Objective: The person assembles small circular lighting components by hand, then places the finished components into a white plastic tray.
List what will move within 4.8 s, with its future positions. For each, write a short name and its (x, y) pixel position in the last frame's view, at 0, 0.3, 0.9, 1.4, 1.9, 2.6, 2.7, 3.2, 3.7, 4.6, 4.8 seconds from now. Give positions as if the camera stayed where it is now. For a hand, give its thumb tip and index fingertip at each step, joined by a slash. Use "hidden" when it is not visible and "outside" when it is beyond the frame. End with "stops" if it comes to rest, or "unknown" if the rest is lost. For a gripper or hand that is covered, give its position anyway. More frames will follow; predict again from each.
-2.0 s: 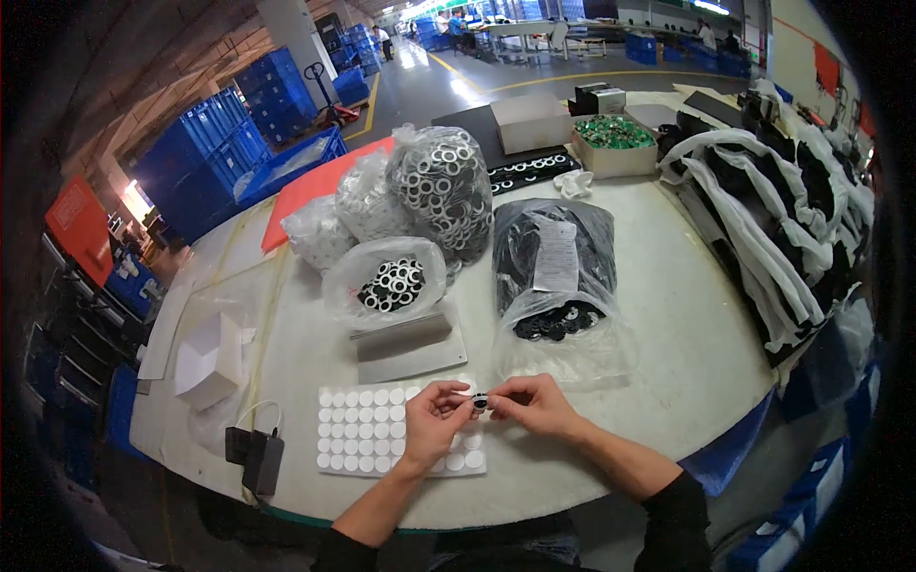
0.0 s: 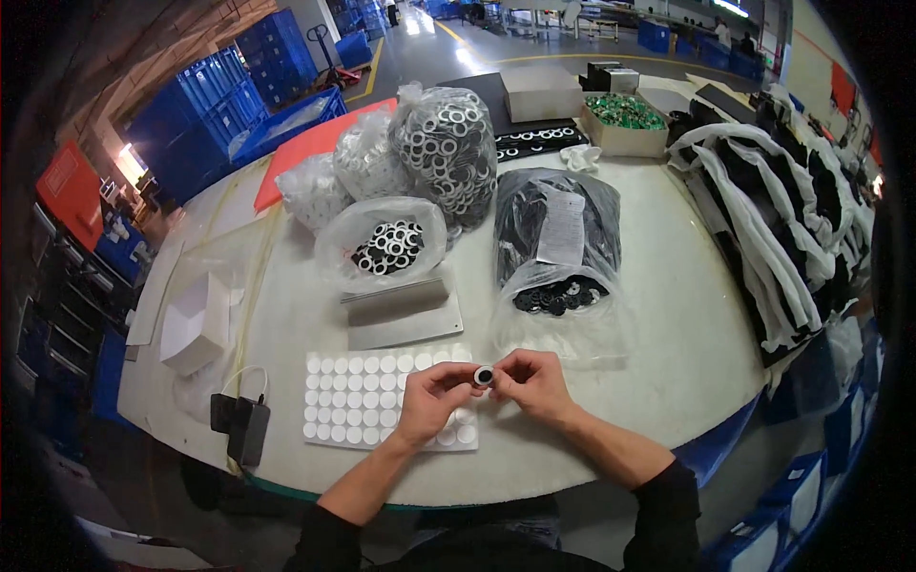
clear plastic bag of black discs: (560, 260) (560, 260) (560, 260) (560, 260) (560, 260) (555, 236) (557, 235) (559, 247) (548, 261) (555, 264) (555, 264)
black disc with white ring: (484, 376) (476, 383) (515, 373) (393, 299) hidden hidden hidden hidden hidden hidden hidden
small black disc: hidden hidden hidden hidden hidden hidden hidden hidden hidden (547, 324) (519, 336)
left hand: (470, 381)/(478, 370) (466, 384)/(472, 377) (504, 389)/(498, 380) (413, 296)/(410, 299) (408, 284)/(401, 281) (522, 266)/(516, 266) (521, 275)/(515, 276) (503, 311)/(477, 279) (449, 346)/(432, 334) (457, 384)/(453, 376) (456, 371)/(448, 365)
right hand: (491, 376)/(490, 377) (486, 384)/(493, 384) (521, 357)/(525, 364) (561, 306)/(571, 308) (573, 293)/(576, 282) (520, 281)/(536, 260) (525, 290)/(542, 272) (540, 326)/(546, 284) (537, 339)/(543, 299) (553, 332)/(548, 320) (523, 338)/(521, 328)

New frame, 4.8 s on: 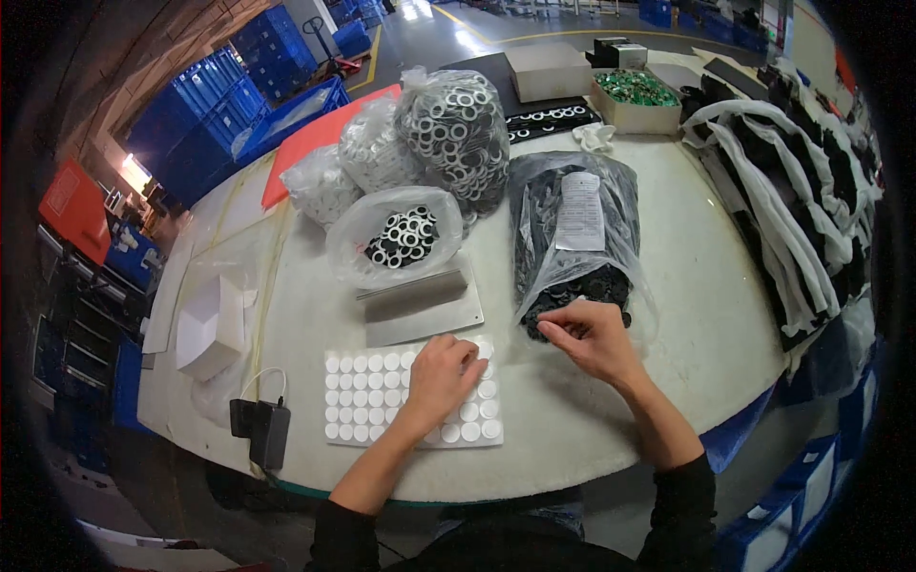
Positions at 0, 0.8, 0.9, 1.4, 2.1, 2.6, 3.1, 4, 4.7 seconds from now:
small black disc: (544, 326) (506, 379) (504, 387) (500, 397) (497, 393) (502, 359) (501, 362) (507, 380) (507, 372)
white adhesive ring: hidden hidden hidden hidden (450, 341) (487, 361) (498, 367) (506, 379) (507, 372)
left hand: (480, 363)/(472, 357) (489, 363)/(479, 363) (488, 367)/(481, 365) (486, 361)/(478, 356) (450, 335)/(445, 340) (482, 354)/(482, 349) (492, 367)/(488, 359) (500, 379)/(502, 374) (501, 375)/(505, 367)
right hand: (548, 328)/(546, 317) (514, 383)/(512, 364) (509, 393)/(506, 378) (509, 407)/(500, 389) (506, 402)/(493, 379) (513, 363)/(505, 363) (513, 368)/(503, 364) (517, 381)/(517, 371) (516, 374)/(518, 366)

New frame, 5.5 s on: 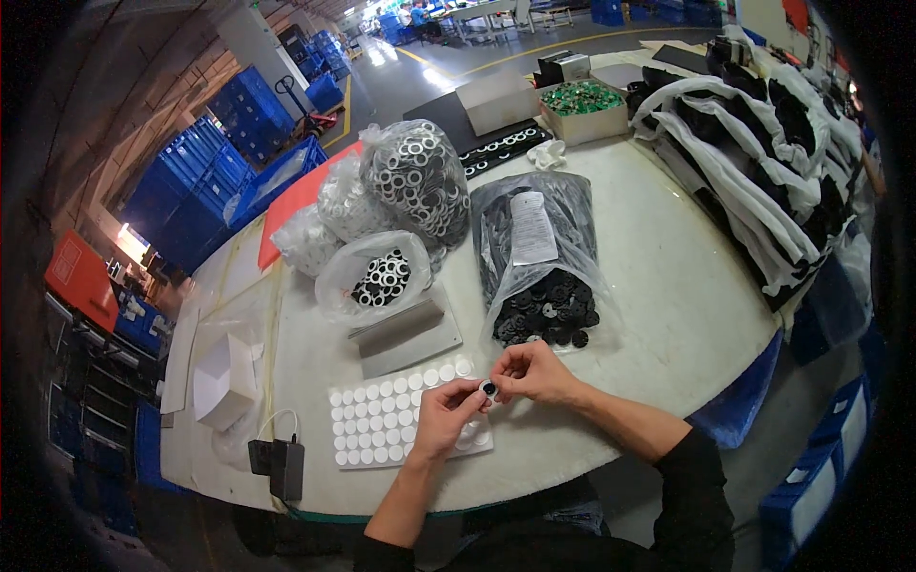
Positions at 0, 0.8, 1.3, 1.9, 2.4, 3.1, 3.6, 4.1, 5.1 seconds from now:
small black disc: (490, 389) (482, 383) (424, 389) (369, 291) hidden hidden hidden hidden hidden
small black disc: hidden hidden hidden hidden (510, 355) (481, 435) (489, 438) (487, 437) (477, 372)
left hand: (481, 392)/(487, 384) (479, 390)/(483, 380) (430, 379)/(430, 377) (375, 291)/(372, 284) (452, 397)/(454, 387) (461, 457)/(453, 444) (466, 468)/(467, 457) (462, 460)/(460, 463) (455, 384)/(454, 375)
right hand: (494, 381)/(496, 381) (492, 386)/(491, 379) (542, 337)/(540, 326) (559, 313)/(560, 298) (521, 361)/(513, 350) (495, 449)/(476, 435) (509, 451)/(489, 440) (504, 447)/(488, 438) (487, 374)/(479, 369)

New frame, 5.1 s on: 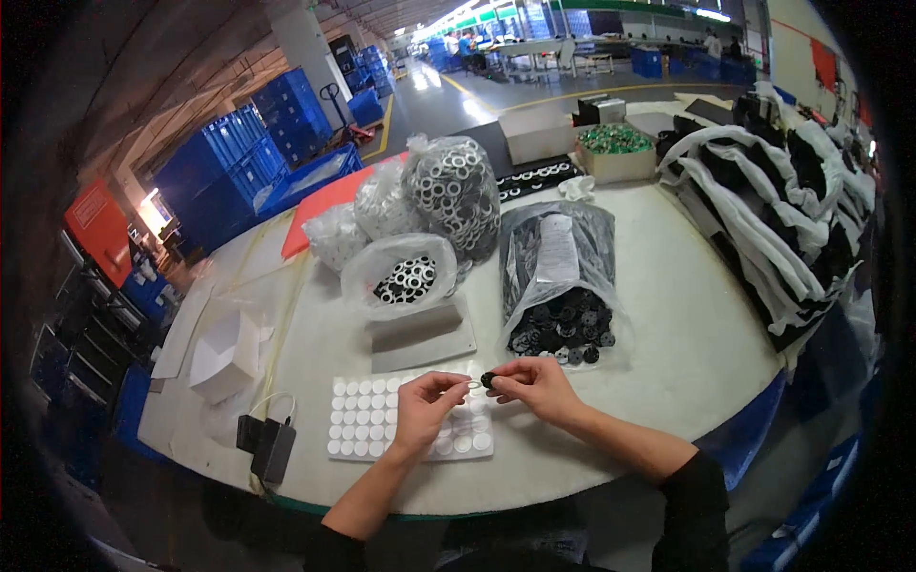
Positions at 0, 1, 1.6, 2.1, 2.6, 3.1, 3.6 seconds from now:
small black disc: (488, 379) (485, 384) (494, 392) (495, 400) (494, 389) (484, 398) (406, 276)
white adhesive ring: (472, 385) (485, 386) (494, 392) (495, 400) (494, 389) (484, 398) hidden
left hand: (465, 386)/(465, 379) (475, 386)/(476, 378) (485, 395)/(488, 389) (489, 402)/(494, 395) (484, 392)/(492, 389) (488, 405)/(487, 402) (407, 273)/(409, 287)
right hand: (497, 382)/(490, 378) (496, 387)/(491, 381) (499, 391)/(499, 392) (500, 394)/(503, 395) (501, 385)/(502, 385) (493, 398)/(498, 395) (596, 361)/(601, 352)

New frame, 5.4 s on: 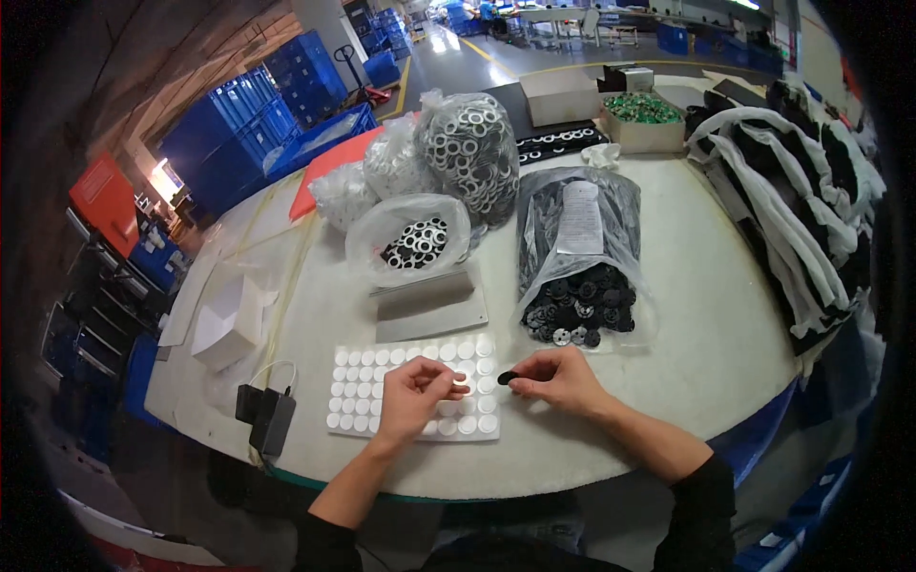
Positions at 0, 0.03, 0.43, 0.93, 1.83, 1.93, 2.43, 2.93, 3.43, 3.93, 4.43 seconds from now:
small black disc: (507, 378) (505, 376) (507, 371) (513, 374) (515, 388) (513, 382) (511, 372) (453, 360) (401, 241) hidden hidden
small black disc: hidden hidden hidden hidden hidden hidden hidden hidden (578, 318) (524, 366) (509, 374)
white adhesive ring: (461, 383) (465, 380) (505, 376) (513, 374) (515, 388) (513, 382) (511, 372) (453, 360) hidden hidden hidden
left hand: (448, 374)/(449, 372) (455, 374)/(455, 370) (498, 373)/(498, 371) (502, 372)/(508, 363) (510, 386)/(510, 380) (506, 380)/(511, 374) (502, 377)/(509, 363) (467, 359)/(463, 355) (408, 245)/(399, 248) (472, 400)/(464, 398) (430, 372)/(430, 369)
right hand: (514, 384)/(513, 377) (514, 383)/(513, 377) (519, 372)/(512, 375) (524, 371)/(522, 375) (522, 385)/(528, 386) (522, 381)/(524, 385) (520, 369)/(519, 371) (586, 326)/(599, 321) (579, 328)/(587, 319) (531, 370)/(530, 355) (515, 378)/(516, 371)

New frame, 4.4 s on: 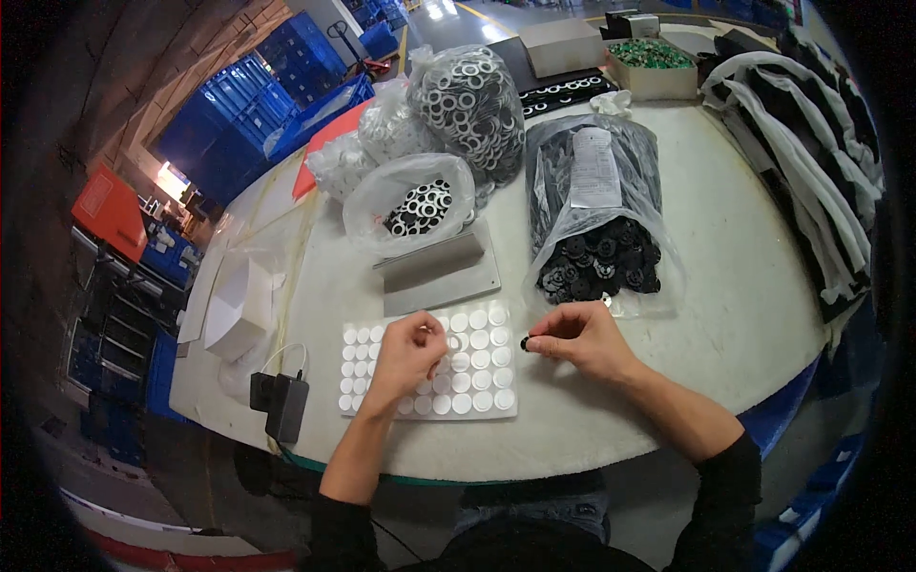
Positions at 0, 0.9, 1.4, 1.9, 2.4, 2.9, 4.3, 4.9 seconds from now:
small black disc: (527, 343) (513, 354) (517, 374) (520, 361) (516, 359) hidden hidden hidden
white adhesive ring: (438, 340) (513, 354) (517, 374) (520, 361) (515, 357) hidden hidden hidden
left hand: (442, 344)/(443, 341) (502, 351)/(501, 343) (509, 372)/(512, 362) (509, 361)/(515, 352) (521, 366)/(523, 354) (447, 239)/(440, 238) (482, 346)/(471, 342) (485, 351)/(483, 347)
right hand: (533, 348)/(535, 339) (527, 356)/(525, 353) (527, 376)/(528, 369) (527, 364)/(532, 355) (522, 354)/(537, 359) (582, 296)/(588, 289) (537, 340)/(542, 339) (539, 341)/(541, 342)

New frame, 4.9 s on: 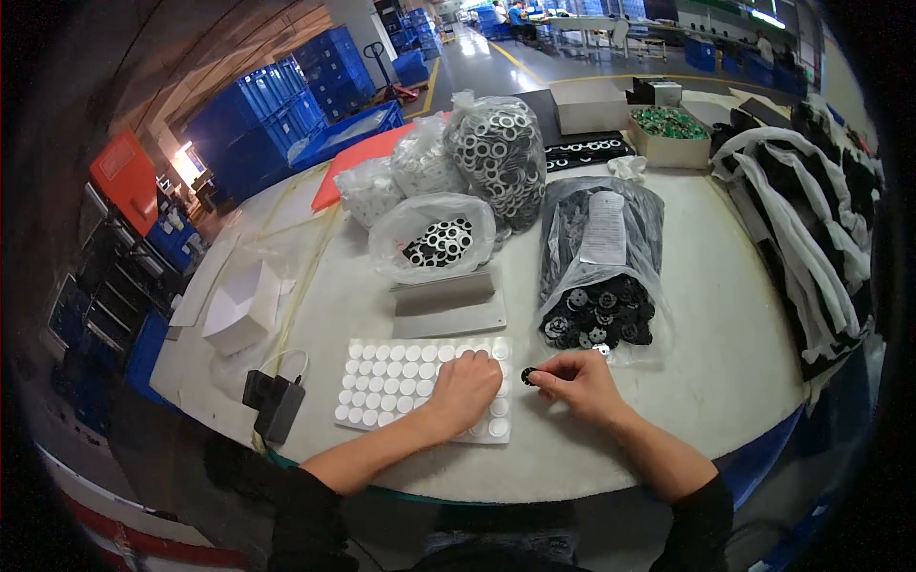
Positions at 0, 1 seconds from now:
left hand: (483, 383)/(481, 379) (515, 373)/(518, 368)

